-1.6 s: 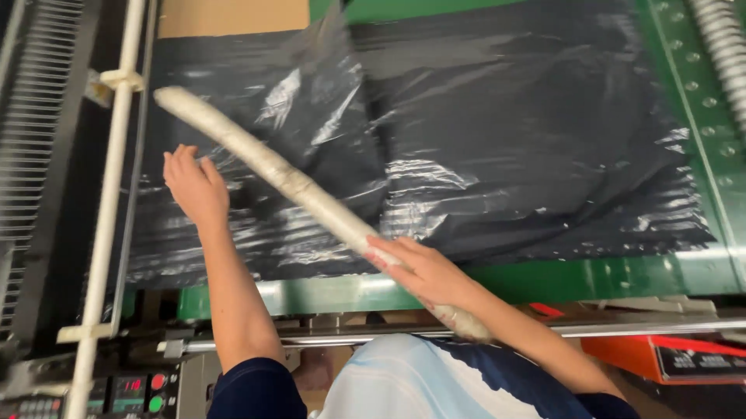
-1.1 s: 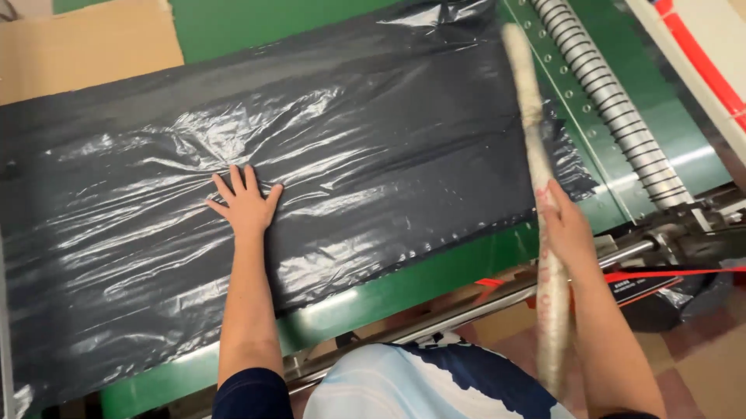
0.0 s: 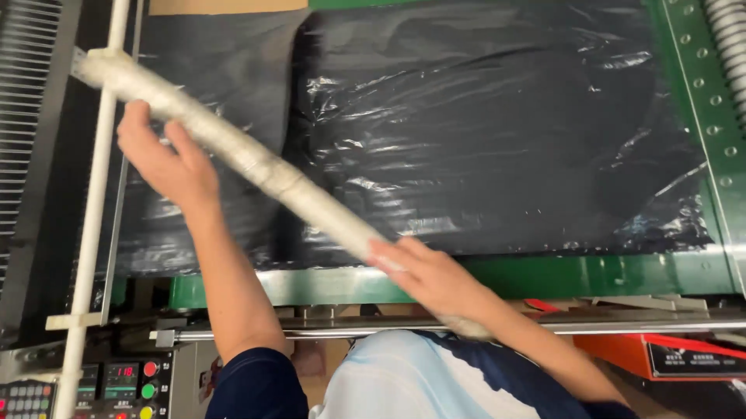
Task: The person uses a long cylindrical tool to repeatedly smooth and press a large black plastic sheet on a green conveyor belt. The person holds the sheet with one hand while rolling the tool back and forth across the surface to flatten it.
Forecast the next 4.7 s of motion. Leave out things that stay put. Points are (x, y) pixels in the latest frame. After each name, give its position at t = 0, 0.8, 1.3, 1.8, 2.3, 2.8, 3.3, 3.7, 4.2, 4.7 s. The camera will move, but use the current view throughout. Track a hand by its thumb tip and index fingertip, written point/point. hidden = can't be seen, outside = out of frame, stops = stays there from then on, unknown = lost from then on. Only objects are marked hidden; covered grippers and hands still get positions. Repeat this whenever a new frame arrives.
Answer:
long white cylindrical stick: (291, 192) (667, 259) (638, 227) (303, 183) (577, 200) (657, 236) (370, 177) (363, 180) (542, 169) (546, 175)
black plastic sheet: (408, 140) (387, 152) (389, 153) (400, 141) (373, 157) (380, 151) (411, 143) stops
left hand: (173, 124)/(154, 102) (407, 170)/(387, 138) (424, 210)/(419, 179) (147, 109)/(167, 93) (355, 147)/(333, 125) (364, 148)/(340, 124) (217, 126)/(195, 103) (235, 182)/(225, 167) (277, 172)/(273, 157) (283, 169)/(283, 155)
right hand: (396, 265)/(374, 241) (687, 291)/(685, 254) (639, 271)/(647, 240) (388, 253)/(367, 222) (567, 221)/(574, 205) (649, 235)/(662, 212) (450, 267)/(432, 232) (447, 279)/(428, 248) (545, 251)/(542, 219) (545, 242)/(544, 211)

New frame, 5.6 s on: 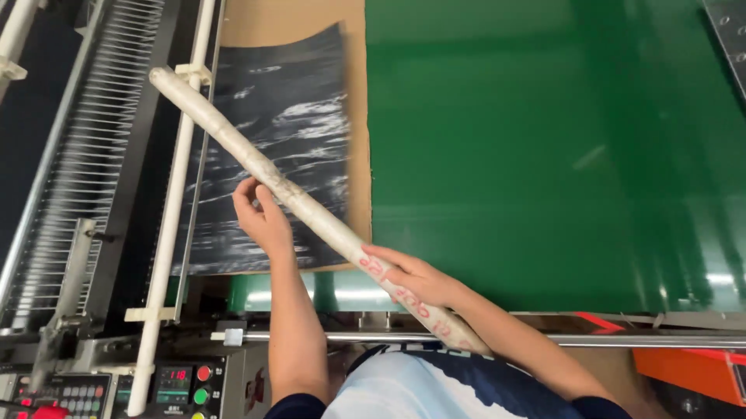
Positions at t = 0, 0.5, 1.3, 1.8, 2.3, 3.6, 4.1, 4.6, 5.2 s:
long white cylindrical stick: (312, 213) (581, 245) (686, 231) (693, 222) (397, 190) (598, 199) (317, 243) (570, 219) (687, 243)
black plastic sheet: (268, 157) (375, 161) (463, 157) (459, 158) (487, 148) (460, 160) (500, 152) (449, 172) (458, 170)
left hand: (259, 188)/(255, 182) (375, 198)/(358, 176) (540, 299)/(536, 252) (534, 319)/(549, 270) (336, 192)/(321, 173) (477, 247)/(470, 210) (230, 196)/(210, 185) (355, 158)/(332, 144) (411, 168)/(390, 146)
right hand: (389, 271)/(370, 250) (583, 238)/(583, 221) (709, 230)/(696, 204) (704, 219)/(705, 199) (489, 270)/(467, 240) (623, 248)/(616, 209) (422, 301)/(394, 277) (579, 259)/(577, 229) (694, 279)/(696, 242)

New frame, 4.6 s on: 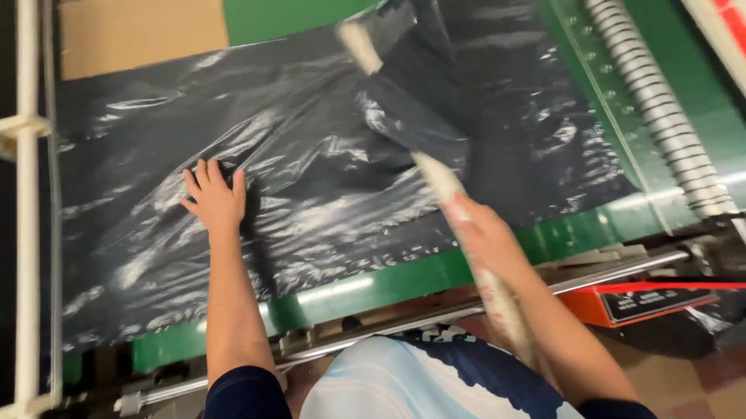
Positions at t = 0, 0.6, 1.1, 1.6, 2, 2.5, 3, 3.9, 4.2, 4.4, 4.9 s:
long white cylindrical stick: (445, 192) (537, 194) (221, 250) (390, 197) (570, 204) (458, 168) (190, 302) (563, 191) (355, 200) (212, 267) (356, 208)
black plastic sheet: (315, 175) (326, 170) (348, 158) (333, 176) (328, 174) (325, 164) (325, 164) (320, 169) (341, 165) stops
left hand: (239, 173)/(213, 164) (304, 170)/(279, 152) (139, 207)/(114, 193) (208, 183)/(182, 174) (299, 176)/(271, 157) (250, 171)/(222, 154) (115, 230)/(85, 221) (276, 182)/(247, 166) (184, 195)/(162, 180) (107, 223)/(84, 209) (186, 187)/(172, 179)
right hand: (459, 228)/(454, 200) (545, 225)/(545, 192) (360, 299)/(330, 277) (426, 247)/(415, 220) (564, 212)/(571, 182) (480, 224)/(476, 186) (319, 320)/(286, 304) (556, 181)/(561, 156) (409, 249)/(399, 224) (329, 302)/(299, 283) (393, 250)/(376, 225)

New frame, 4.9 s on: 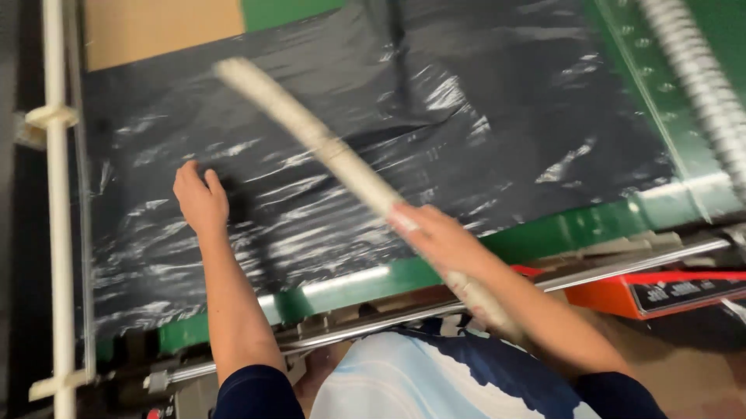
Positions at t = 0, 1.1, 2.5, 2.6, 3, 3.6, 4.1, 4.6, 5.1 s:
long white cylindrical stick: (373, 192) (300, 211) (549, 161) (486, 152) (224, 262) (568, 201) (520, 182) (231, 257) (424, 192)
black plastic sheet: (361, 163) (361, 163) (361, 163) (361, 163) (361, 163) (347, 169) (353, 165) (371, 147) (340, 169)
left hand: (207, 172)/(193, 164) (206, 174)/(190, 158) (281, 165)/(258, 150) (247, 170)/(225, 154) (144, 215)/(134, 204) (268, 169)/(242, 157) (285, 164)/(260, 150) (141, 228)/(106, 209) (235, 180)/(210, 170)
right hand: (411, 235)/(393, 209) (399, 269)/(371, 241) (545, 185)/(551, 153) (496, 199)/(497, 165) (347, 296)/(313, 278) (561, 216)/(564, 185) (525, 226)/(527, 187) (353, 293)/(322, 272) (450, 235)/(439, 207)

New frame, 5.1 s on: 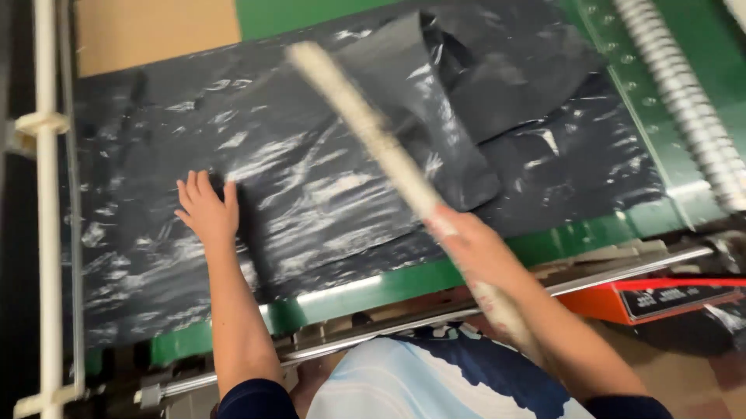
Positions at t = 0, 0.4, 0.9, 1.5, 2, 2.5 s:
long white cylindrical stick: (420, 198) (587, 206) (458, 173) (269, 229) (567, 200) (513, 160)
black plastic sheet: (338, 175) (343, 173) (363, 154) (363, 154) (346, 171) (355, 146)
left hand: (229, 185)/(203, 176) (318, 176)/(293, 158) (288, 168)/(262, 145) (175, 208)/(141, 194) (291, 180)/(264, 165) (262, 183)/(234, 169)
right hand: (445, 240)/(435, 213) (580, 229)/(586, 197) (476, 232)/(473, 196) (363, 274)/(341, 252) (566, 202)/(571, 174) (515, 208)/(522, 171)

